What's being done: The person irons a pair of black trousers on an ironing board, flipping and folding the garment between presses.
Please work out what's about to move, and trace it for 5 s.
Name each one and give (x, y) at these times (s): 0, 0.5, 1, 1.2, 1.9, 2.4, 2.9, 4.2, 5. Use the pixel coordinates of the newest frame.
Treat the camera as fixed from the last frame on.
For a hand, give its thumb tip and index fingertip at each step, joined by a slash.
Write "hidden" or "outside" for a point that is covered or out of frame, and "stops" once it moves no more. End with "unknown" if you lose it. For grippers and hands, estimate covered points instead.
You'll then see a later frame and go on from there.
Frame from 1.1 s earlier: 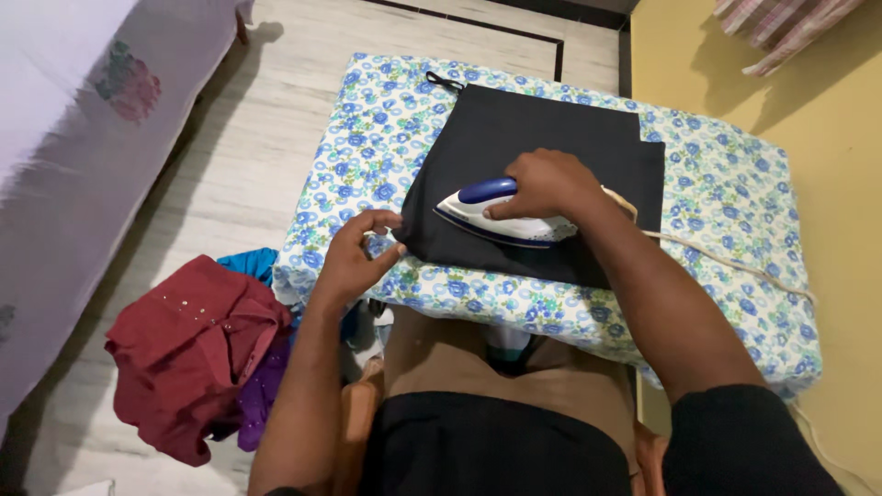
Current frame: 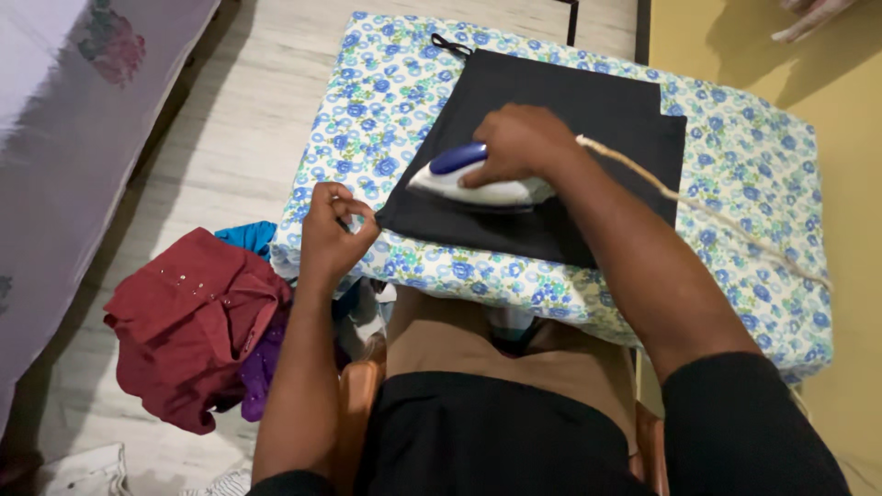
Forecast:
white and blue iron: (489, 179) (438, 219) (446, 220) (447, 218) (498, 153) (457, 216) (582, 239) (643, 189) (726, 157)
left hand: (370, 215)/(347, 196) (321, 198)/(296, 186) (324, 200)/(300, 188) (325, 199)/(301, 186) (377, 207)/(369, 191) (350, 202)/(347, 189) (456, 181)/(466, 166) (491, 196)/(488, 156) (575, 270)/(582, 219)
right hand: (466, 183)/(491, 155) (420, 231)/(439, 197) (430, 228)/(452, 197) (428, 226)/(448, 198) (480, 146)/(509, 124) (445, 216)/(471, 193) (567, 246)/(596, 229) (630, 168)/(667, 176) (712, 133)/(751, 141)

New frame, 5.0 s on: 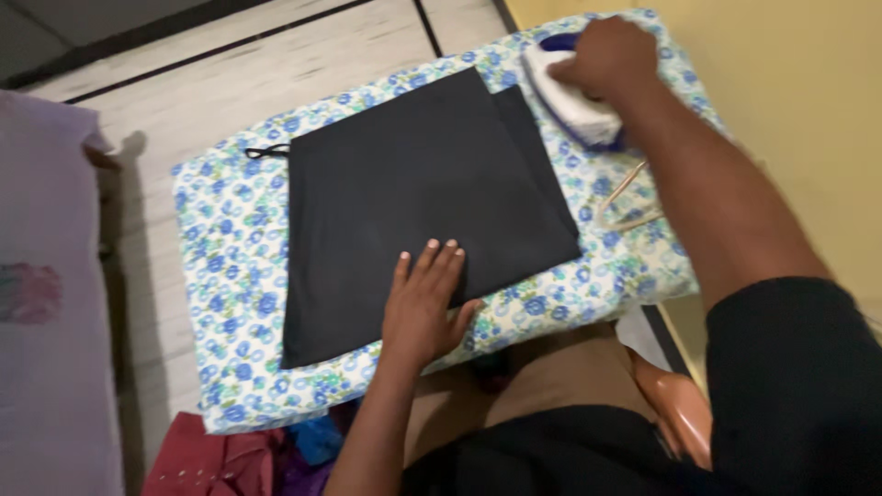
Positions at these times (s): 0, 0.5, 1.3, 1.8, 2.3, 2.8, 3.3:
white and blue iron: (576, 94) (609, 87) stops
folded black trousers: (420, 209) (422, 201) (430, 189) (421, 241) (417, 248) (420, 242) (406, 233)
left hand: (477, 303)/(458, 250) (455, 273)/(456, 255) (265, 142)/(285, 154) (332, 298)/(329, 295) (339, 298)/(325, 300) (336, 367)/(330, 366) (315, 298)/(299, 333)
right hand: (549, 80)/(592, 63) (600, 195)/(615, 169) (562, 195)/(545, 184) (514, 231)/(541, 208) (492, 239)/(521, 191) (515, 293)/(539, 226) (511, 216)/(556, 203)

